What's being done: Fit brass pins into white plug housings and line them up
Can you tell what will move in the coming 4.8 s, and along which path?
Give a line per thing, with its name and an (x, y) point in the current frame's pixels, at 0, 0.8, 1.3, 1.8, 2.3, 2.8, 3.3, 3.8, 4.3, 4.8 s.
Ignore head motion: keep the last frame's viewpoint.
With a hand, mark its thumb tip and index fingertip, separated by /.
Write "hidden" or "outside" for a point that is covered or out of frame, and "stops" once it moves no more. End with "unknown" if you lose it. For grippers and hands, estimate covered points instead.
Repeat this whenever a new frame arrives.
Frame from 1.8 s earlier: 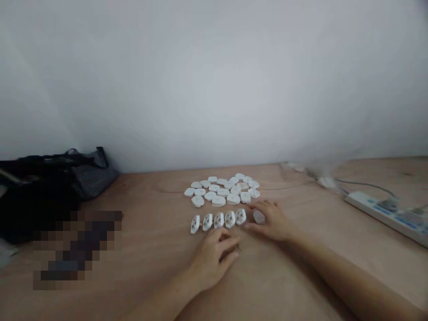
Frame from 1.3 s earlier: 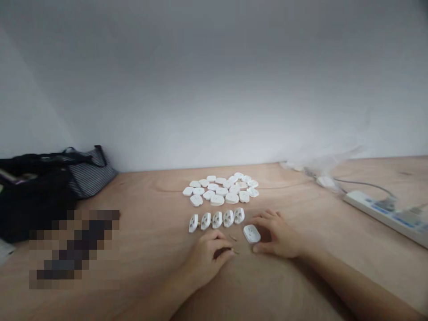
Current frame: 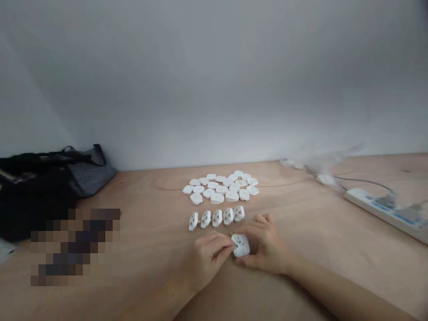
white plug housing: (241, 245) (244, 238) (242, 244) (240, 249) (240, 249) (237, 249) (222, 232) (231, 244) stops
brass pin: (236, 249) (240, 241) (238, 247) (235, 252) (234, 252) (233, 251) (219, 236) (228, 247) stops
brass pin: hidden (226, 249) (228, 238) (234, 240) (234, 241) (234, 241) (218, 228) (227, 238) stops
brass pin: (232, 236) (232, 236) hidden hidden hidden hidden (234, 235) (241, 231) (242, 236) (233, 242)
left hand: (234, 246)/(236, 248) (223, 242)/(227, 241) (223, 238)/(227, 241) (231, 244)/(237, 246) (231, 248)/(240, 231) (241, 275)/(238, 238) (221, 244)/(218, 221) (228, 257)/(229, 229) stops
right hand: (238, 261)/(236, 239) (242, 256)/(239, 232) (240, 265)/(236, 236) (236, 270)/(233, 239) (236, 268)/(234, 225) (237, 280)/(234, 224) (240, 248)/(233, 235) (245, 232)/(240, 235) (251, 239)/(238, 240) (243, 254)/(228, 247)

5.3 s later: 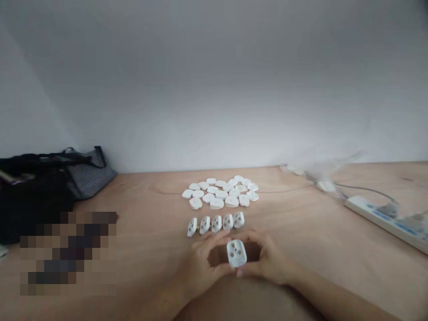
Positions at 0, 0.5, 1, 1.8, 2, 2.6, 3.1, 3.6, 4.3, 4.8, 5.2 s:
white plug housing: (236, 253) (250, 217) stops
white plug housing: (192, 226) (192, 226) (192, 226) (190, 228) (184, 229) (233, 251) (213, 239) (187, 234) (192, 235) stops
white plug housing: (205, 225) (205, 225) (205, 225) (205, 225) (205, 225) (205, 225) (205, 225) (205, 225) (204, 238) (217, 255) (205, 240)
left hand: (235, 268)/(230, 232) (234, 281)/(241, 256) (226, 285)/(235, 254) (197, 236)/(202, 218) (189, 238)/(195, 217) (241, 266)/(231, 244) (220, 247)/(211, 228) (195, 246)/(199, 222) (207, 248)/(207, 221) (219, 268)/(222, 246) (208, 249)/(201, 223)
right hand: (238, 276)/(233, 244) (251, 224)/(248, 206) (251, 253)/(242, 233) (244, 279)/(230, 249) (245, 279)/(230, 248) (248, 261)/(237, 239) (246, 267)/(234, 251) (246, 265)/(235, 251) (244, 276)/(234, 254) (245, 275)/(236, 250) (246, 274)/(235, 250)

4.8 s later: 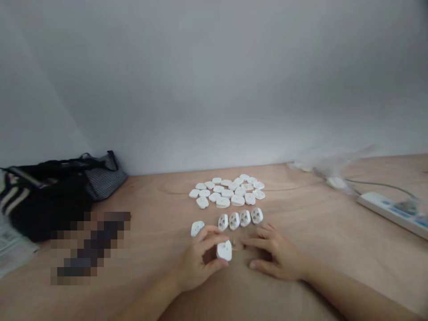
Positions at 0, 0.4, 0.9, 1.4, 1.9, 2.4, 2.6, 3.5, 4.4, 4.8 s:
white plug housing: (224, 251) (211, 236) (211, 226) stops
white plug housing: (223, 222) (223, 222) (223, 222) (222, 219) (235, 249) (216, 222) (217, 218) (220, 225) stops
white plug housing: (234, 221) (234, 221) (234, 221) (234, 221) (234, 221) (234, 221) (234, 221) (234, 221) (252, 244) (252, 240)
left hand: (226, 263)/(229, 242) (215, 244)/(208, 220) (215, 236)/(218, 208) (226, 230)/(230, 211) (235, 264)/(234, 241) (220, 231)/(216, 217) (221, 227)/(222, 213) (234, 281)/(240, 274) (221, 232)/(226, 221) (221, 241)/(225, 234)
right hand: (252, 270)/(242, 246) (253, 269)/(242, 246) (254, 269)/(242, 245) (255, 269)/(244, 247) (254, 267)/(243, 244) (255, 268)/(243, 245) (255, 267)/(243, 245) (234, 230)/(229, 213) (254, 259)/(243, 238) (252, 257)/(245, 227)

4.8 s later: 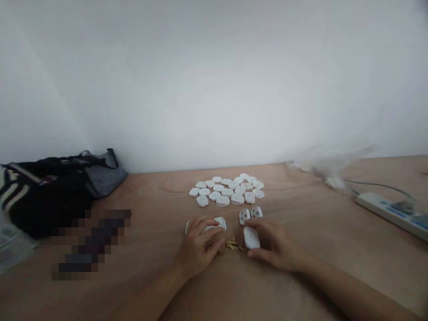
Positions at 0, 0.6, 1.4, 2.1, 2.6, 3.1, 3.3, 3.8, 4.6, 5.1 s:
white plug housing: (256, 213) (256, 213) (256, 213) (256, 213) (256, 213) (256, 213) (256, 214) (267, 214) (260, 234) (259, 231)
white plug housing: (251, 238) (243, 214) (230, 221) stops
white plug housing: (244, 217) (244, 216) (243, 216) (253, 240) (261, 215) (243, 220) stops
left hand: (221, 239)/(225, 231) (214, 231)/(217, 221) unknown
right hand: (251, 254)/(245, 225) (241, 223)/(244, 212) (245, 225)/(242, 209) (257, 254)/(245, 228) (262, 222)/(263, 213) (246, 227)/(243, 208) (256, 227)/(252, 204) (266, 223)/(267, 208) (266, 249)/(252, 225) (265, 243)/(256, 221)

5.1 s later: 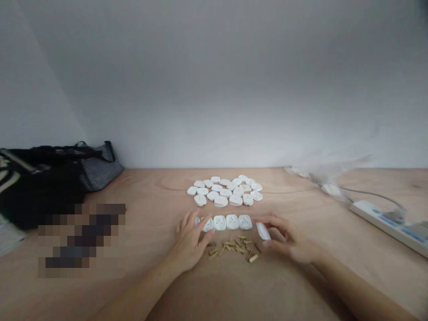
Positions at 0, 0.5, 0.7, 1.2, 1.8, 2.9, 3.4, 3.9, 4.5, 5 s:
white plug housing: (263, 232) (258, 220) (265, 218) stops
white plug housing: (197, 222) (197, 222) (197, 222) (197, 222) (197, 222) (200, 223) (234, 246) (242, 244) stops
brass pin: hidden hidden hidden hidden hidden hidden hidden hidden (212, 245) (230, 247)
left hand: (210, 230)/(211, 217) (222, 251)/(221, 224) (223, 250)/(222, 223) (232, 288)/(242, 250) (216, 252)/(217, 226) (199, 229)/(203, 212) (231, 262)/(230, 229) (210, 234)/(210, 242) (210, 246)/(209, 249) (226, 247)/(228, 253)
right hand: (265, 245)/(256, 222) (258, 229)/(261, 220) (261, 228)/(260, 214) (249, 257)/(245, 211) (251, 269)/(242, 228) (255, 282)/(239, 236) (230, 264)/(226, 232) (238, 261)/(235, 235) (240, 257)/(237, 235) (237, 263)/(233, 236)

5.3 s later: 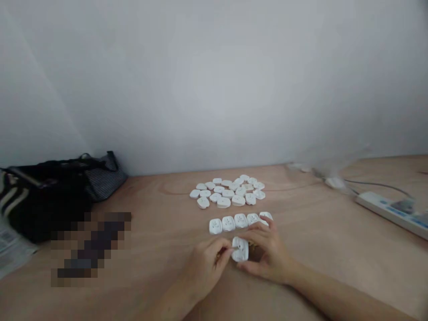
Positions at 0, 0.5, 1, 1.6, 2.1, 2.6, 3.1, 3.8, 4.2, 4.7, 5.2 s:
white plug housing: (240, 250) (240, 251) (240, 247) (237, 250) (236, 253) (236, 254) (236, 251) (231, 246) stops
brass pin: hidden hidden hidden (217, 235) (229, 240) (234, 245) (234, 243) (228, 239) stops
brass pin: hidden hidden hidden hidden hidden hidden hidden (252, 244) (250, 241) (240, 245) (237, 246)
left hand: (230, 249)/(232, 256) (231, 251)/(233, 257) (214, 242)/(217, 242) (214, 234)/(218, 238) (225, 241)/(231, 241) (230, 246)/(236, 245) (237, 259)/(236, 233) (232, 258)/(232, 235) (235, 262)/(233, 235) stops
right hand: (239, 267)/(236, 241) (240, 268)/(237, 243) (242, 263)/(237, 236) (240, 267)/(234, 238) (238, 275)/(232, 241) (237, 276)/(233, 243) (239, 272)/(238, 231) (256, 251)/(255, 249) (254, 243)/(254, 246) (248, 246)/(242, 250) (246, 257)/(238, 236)

